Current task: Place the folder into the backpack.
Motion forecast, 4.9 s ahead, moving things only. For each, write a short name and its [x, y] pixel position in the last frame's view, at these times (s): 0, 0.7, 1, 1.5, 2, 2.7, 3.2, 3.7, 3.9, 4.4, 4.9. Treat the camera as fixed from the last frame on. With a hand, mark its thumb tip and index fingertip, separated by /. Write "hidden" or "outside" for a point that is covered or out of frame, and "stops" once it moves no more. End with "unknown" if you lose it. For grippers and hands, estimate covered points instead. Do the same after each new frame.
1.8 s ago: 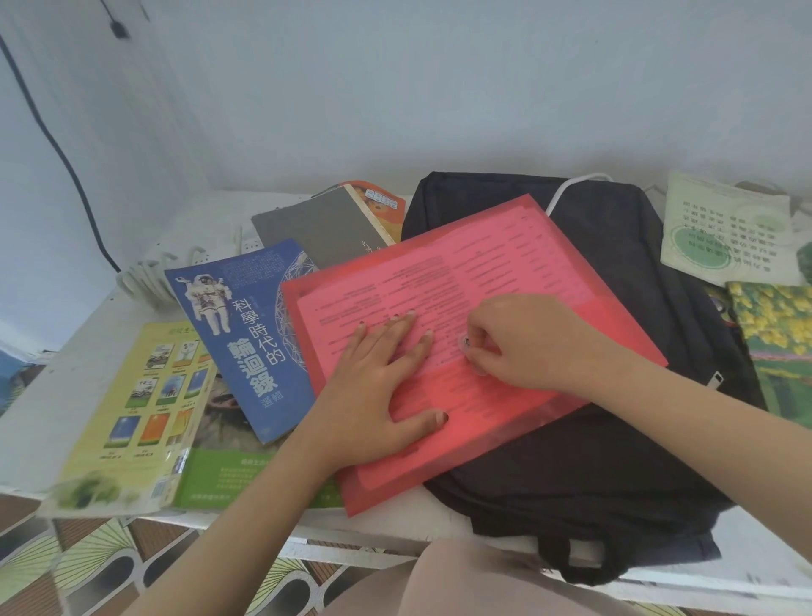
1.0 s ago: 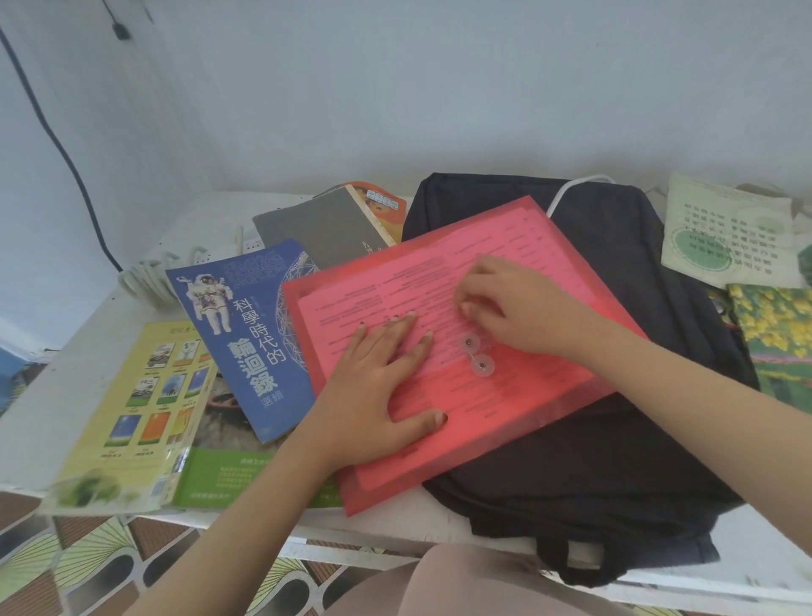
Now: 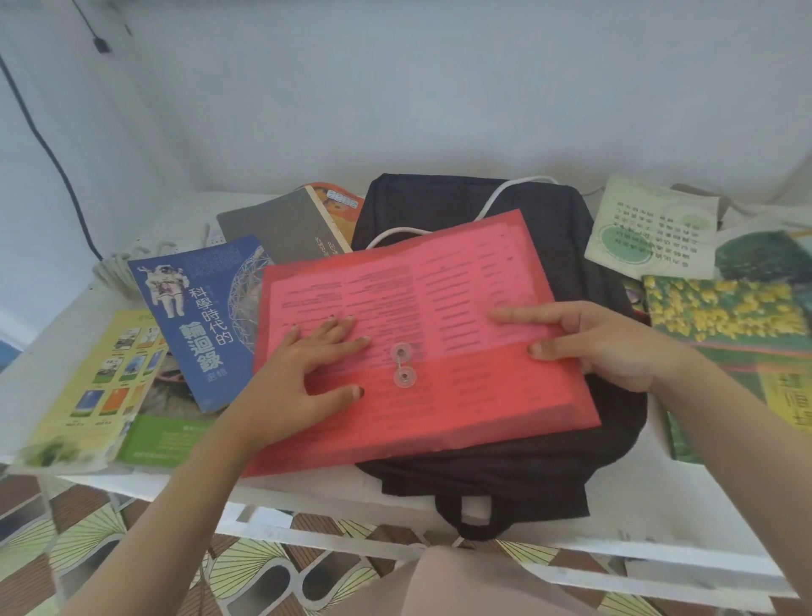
red translucent document folder: [416, 340] [792, 329] [807, 341] [809, 346] [804, 371] [770, 369] [762, 368] [759, 369] [761, 372] [767, 375] outside
black backpack: [571, 279] [571, 279] [571, 279] [571, 279] [480, 351] [465, 342] [461, 345] [459, 340] [460, 341] [457, 338] [465, 333]
left hand: [363, 390]/[374, 331] [506, 452]/[472, 368] [532, 490]/[477, 374] [503, 437]/[507, 368] [490, 375]/[521, 349] [469, 316]/[484, 248] [458, 338]/[482, 264] [460, 310]/[501, 275] [454, 355]/[491, 294] [431, 363]/[469, 303] [421, 328]/[473, 299]
right hand: [526, 356]/[490, 321] [754, 410]/[771, 371] [733, 422]/[755, 384] [743, 434]/[763, 389] [745, 458]/[764, 413] [706, 452]/[739, 411] [706, 456]/[740, 415] [708, 459]/[742, 421] [710, 462]/[743, 421] [712, 469]/[748, 425] [746, 512]/outside

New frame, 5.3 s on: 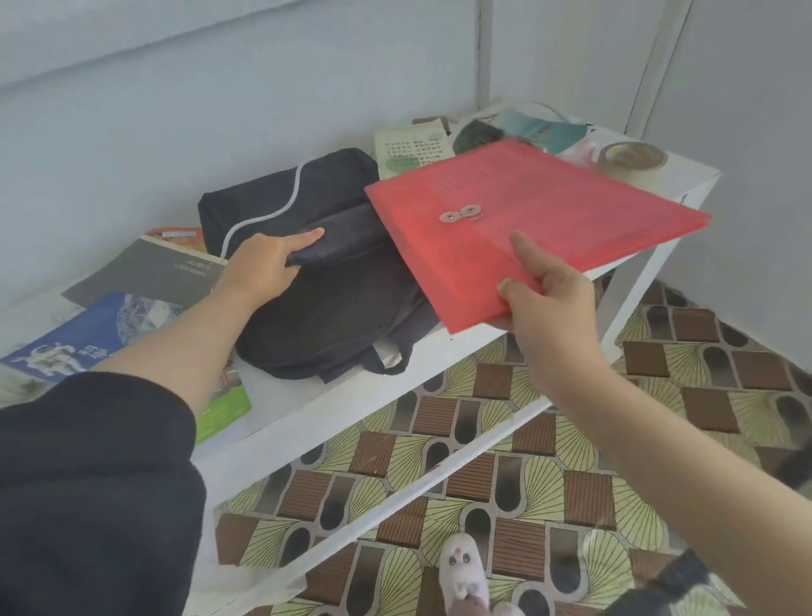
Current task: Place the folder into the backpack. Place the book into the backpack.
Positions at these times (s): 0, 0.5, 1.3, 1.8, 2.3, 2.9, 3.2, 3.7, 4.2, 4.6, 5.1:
red translucent document folder: [514, 222] [477, 357] [403, 336] [396, 314] [345, 269] [338, 263] [333, 258] [325, 299] stops
black backpack: [324, 264] [324, 250] [327, 241] [317, 237] [328, 226] [332, 229] [330, 227] [332, 245] stops
green book with yellow flowers on the cover: [492, 199] [492, 199] [492, 199] [492, 199] [492, 199] [492, 199] [492, 199] [492, 199] [487, 201] [487, 197] [499, 163]
left hand: [297, 259]/[317, 223] [290, 241]/[315, 207] [287, 229]/[313, 190] [279, 226]/[308, 188] [276, 227]/[302, 185] [277, 227]/[303, 181] [278, 228]/[304, 180] [324, 251]/[329, 210] [444, 199]/[446, 172] [481, 223]/[458, 195] [476, 205]/[471, 181]
right hand: [505, 284]/[514, 231] [494, 437]/[481, 370] [415, 401]/[413, 347] [402, 377]/[396, 324] [326, 325]/[334, 282] [337, 307]/[353, 275] [330, 291]/[346, 265] [394, 262]/[378, 264] [535, 212]/[546, 195] [548, 208]/[526, 196] [560, 160]/[556, 135]

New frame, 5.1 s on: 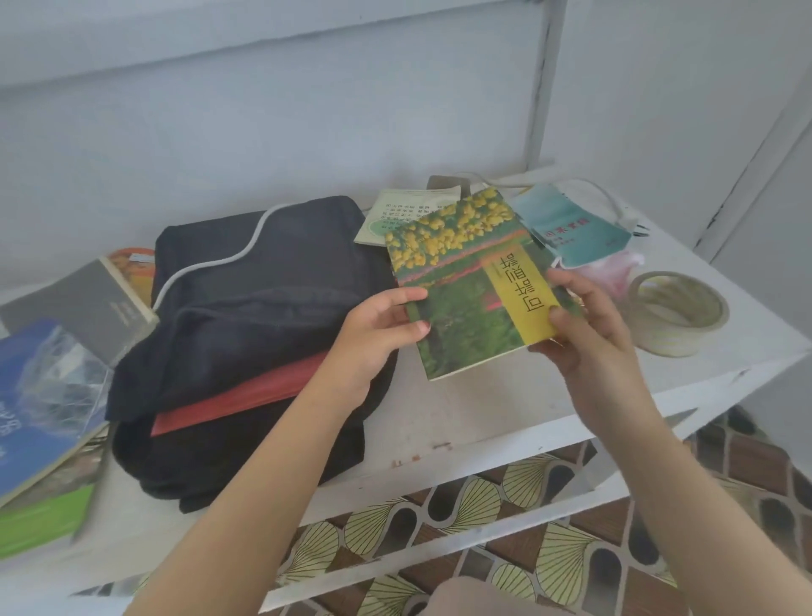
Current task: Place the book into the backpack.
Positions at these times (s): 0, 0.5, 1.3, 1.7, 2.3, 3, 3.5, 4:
black backpack: [254, 343] [254, 343] [253, 339] [239, 343] [228, 342] [217, 350] stops
green book with yellow flowers on the cover: [476, 279] [450, 299] [367, 376] [347, 411] [309, 426] [277, 319] [285, 308] [281, 294]
left hand: [425, 333]/[428, 300] [382, 317]/[394, 280] [256, 290]/[267, 231] [253, 338]/[281, 289] [239, 285]/[263, 255] [216, 262]/[240, 223] [201, 245]/[227, 214] [198, 241]/[224, 208]
right hand: [545, 309]/[545, 275] [473, 345]/[531, 269] [393, 447]/[393, 394] [378, 474]/[386, 419] [357, 469]/[346, 416] [275, 344]/[316, 299] [239, 355]/[252, 319] [230, 328]/[255, 295]

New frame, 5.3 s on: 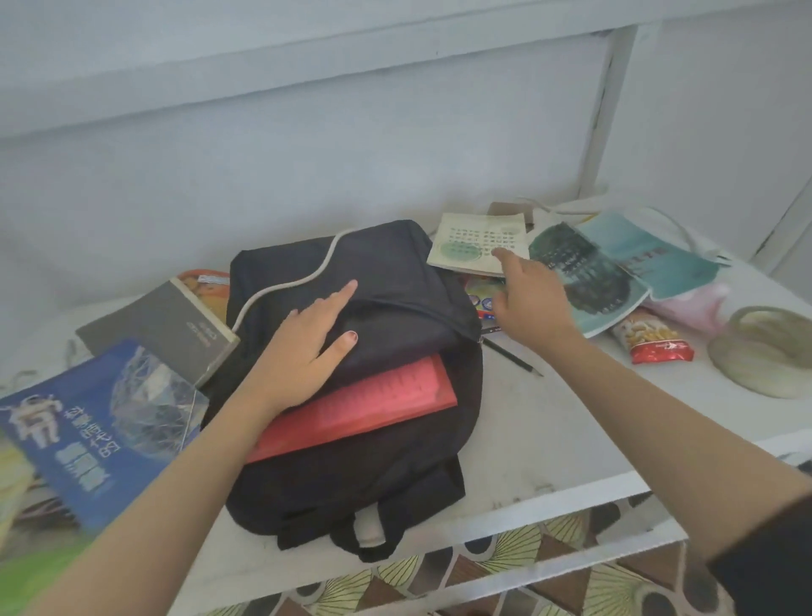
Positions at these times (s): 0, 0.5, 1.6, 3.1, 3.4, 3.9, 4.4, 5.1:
black backpack: [353, 368] [348, 379] [345, 374] [334, 378] [336, 376] [332, 379] [336, 379] [338, 374]
light green illustrated booklet: [480, 243] [482, 242] [438, 347] [339, 355] [317, 357] [327, 337] [338, 325] [358, 316]
left hand: [352, 333]/[356, 281] [353, 343]/[362, 315] [330, 340]/[340, 288] [309, 291]/[326, 243] [308, 289]/[326, 240] [299, 283]/[320, 235] [300, 273]/[320, 227] [297, 274]/[317, 228]
right hand: [504, 290]/[500, 252] [513, 294]/[458, 259] [513, 416]/[511, 356] [325, 388]/[395, 348] [333, 381]/[337, 377] [301, 373]/[306, 341] [285, 370]/[275, 335] [309, 357]/[312, 328]

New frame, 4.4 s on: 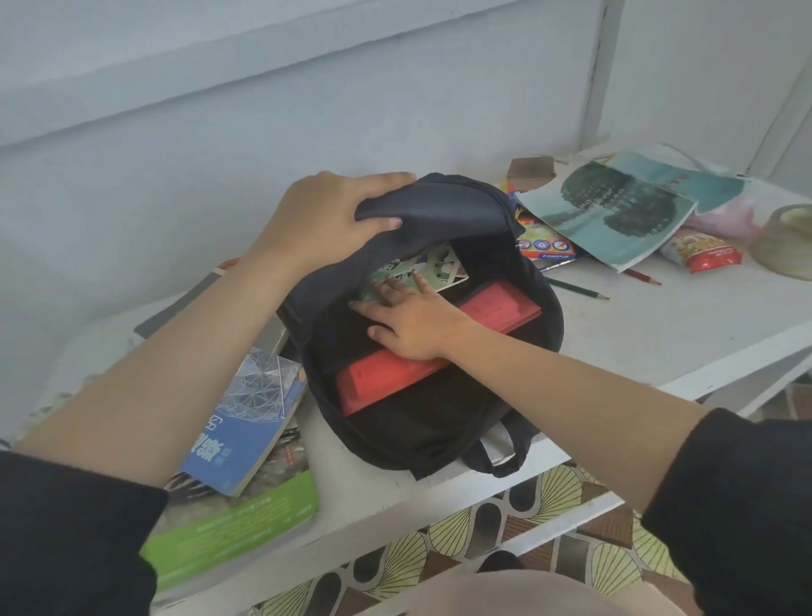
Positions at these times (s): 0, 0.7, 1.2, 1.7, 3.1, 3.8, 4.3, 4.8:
teal book with trees on the cover: [624, 203] [624, 203] [624, 203] [624, 203] [559, 161] [520, 281] [581, 321] [605, 351]
left hand: [396, 214]/[411, 167] [392, 216]/[406, 169] [399, 217]/[411, 171] [428, 243]/[425, 199] [515, 162]/[494, 104] [474, 230]/[464, 190] [452, 365]/[462, 352] [424, 314]/[427, 269]
right hand: [370, 325]/[349, 296] [389, 311]/[380, 288] [412, 307]/[424, 275] [490, 294]/[476, 287] [692, 137]/[674, 82] [616, 294]/[598, 232] [658, 357]/[656, 300] [690, 410]/[697, 351]

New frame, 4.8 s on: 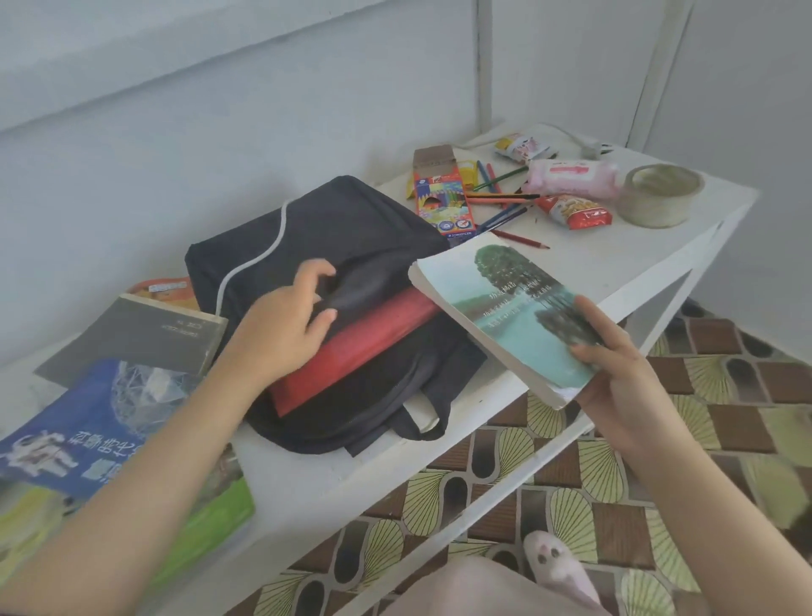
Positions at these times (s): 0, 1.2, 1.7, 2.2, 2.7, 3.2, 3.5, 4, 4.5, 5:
black backpack: [340, 312] [323, 308] [335, 301] [332, 300] [327, 298] [329, 300] [314, 299] stops
teal book with trees on the cover: [510, 314] [403, 314] [341, 278] [321, 278] [330, 262] [333, 263] hidden hidden hidden hidden
blue book with astronaut on the cover: [95, 429] [95, 429] [95, 429] [95, 429] [95, 429] [95, 429] [95, 429] [89, 450] [68, 420] [185, 299]
left hand: [334, 306]/[330, 263] [296, 242]/[313, 187] [281, 223]/[293, 174] [276, 219]/[288, 170] [275, 223]/[290, 179] [287, 247]/[284, 186] [194, 307]/[187, 268] [120, 473]/[68, 435] [69, 455]/[43, 417] [181, 315]/[154, 274]
right hand: [569, 350]/[569, 300] [469, 321]/[443, 274] [353, 296]/[356, 252] [321, 307]/[327, 272] [315, 290]/[310, 265] [309, 308]/[317, 274] [219, 424]/[253, 412] [181, 412]/[176, 380] [213, 368]/[165, 368] [301, 298]/[298, 238]

